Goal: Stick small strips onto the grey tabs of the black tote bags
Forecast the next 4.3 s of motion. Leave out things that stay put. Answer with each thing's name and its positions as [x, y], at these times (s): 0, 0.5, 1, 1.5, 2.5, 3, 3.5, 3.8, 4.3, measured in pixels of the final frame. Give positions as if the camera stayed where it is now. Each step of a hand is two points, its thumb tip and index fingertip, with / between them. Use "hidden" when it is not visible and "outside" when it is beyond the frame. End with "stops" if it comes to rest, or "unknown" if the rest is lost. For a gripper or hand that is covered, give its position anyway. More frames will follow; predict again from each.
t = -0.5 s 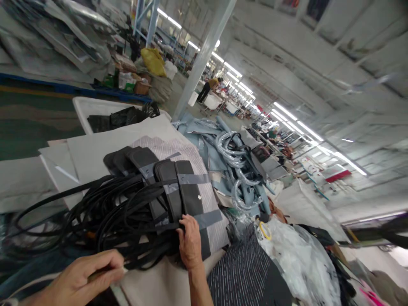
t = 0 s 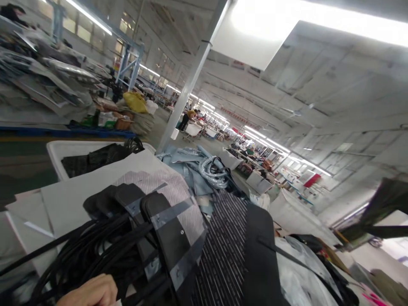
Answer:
black and grey tote bag panel with handle: [210, 268] outside outside outside outside outside hidden hidden hidden
black and grey tote bag panel with handle: [182, 238] [182, 238] [182, 238] [182, 238] [182, 238] [218, 246] outside outside outside

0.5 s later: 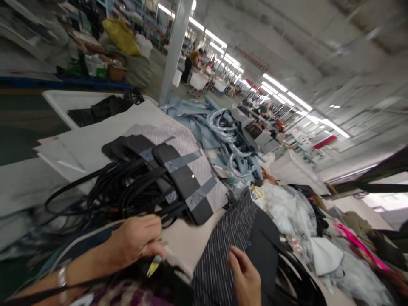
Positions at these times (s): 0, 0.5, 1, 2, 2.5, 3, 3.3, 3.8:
black and grey tote bag panel with handle: [193, 180] [193, 180] [193, 180] [193, 180] [222, 189] [245, 269] [236, 243] [236, 243]
small white adhesive strip: hidden [157, 244] [156, 222] [135, 230] [144, 239] [156, 249] [163, 256] [155, 245]
left hand: [164, 260]/[146, 253] [159, 245]/[151, 249] [155, 221]/[150, 232] [135, 226]/[130, 240] [155, 247]/[144, 259] [165, 266]/[148, 258] [168, 268]/[151, 263] [159, 250]/[148, 251]

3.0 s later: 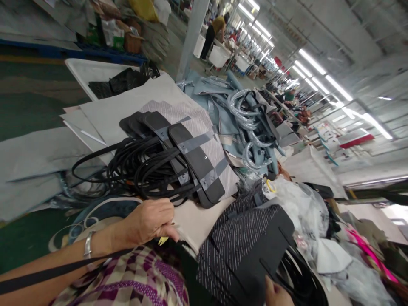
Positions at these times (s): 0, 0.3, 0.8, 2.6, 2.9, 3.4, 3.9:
black and grey tote bag panel with handle: [249, 251] [248, 230] [248, 230] [248, 230] [248, 230] hidden hidden
black and grey tote bag panel with handle: [205, 162] [205, 162] [205, 162] [205, 162] [205, 162] [230, 189] [252, 213]
small white adhesive strip: [170, 221] [177, 229] [169, 217] [147, 202] [155, 210] hidden hidden
left hand: [180, 239]/[163, 228] [182, 241]/[165, 232] [173, 223]/[163, 221] [144, 202]/[144, 210] [154, 209]/[150, 219] [167, 225]/[166, 233] [170, 229]/[159, 230]
right hand: [263, 263]/[263, 275] [187, 234]/[183, 227] [176, 221]/[171, 224] [206, 170]/[210, 166] [194, 190]/[189, 188] unknown

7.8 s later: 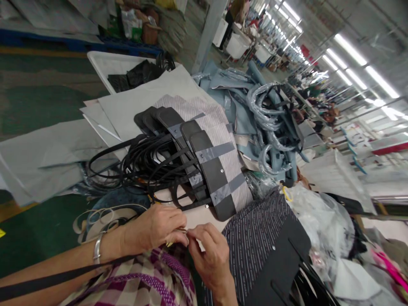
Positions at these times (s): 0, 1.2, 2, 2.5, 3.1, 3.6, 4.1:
black and grey tote bag panel with handle: [221, 173] [221, 173] [223, 171] [236, 195] [267, 252] stops
small white adhesive strip: [186, 230] [175, 204] [166, 215] hidden hidden [183, 227] [181, 202]
left hand: [189, 241]/[180, 233] [173, 203]/[171, 210] [164, 215]/[163, 223] [179, 226]/[171, 235] [190, 247]/[174, 236] [184, 225]/[180, 228] [179, 201]/[177, 210]
right hand: [193, 236]/[188, 239] [220, 168]/[222, 171] [212, 202]/[206, 197] unknown

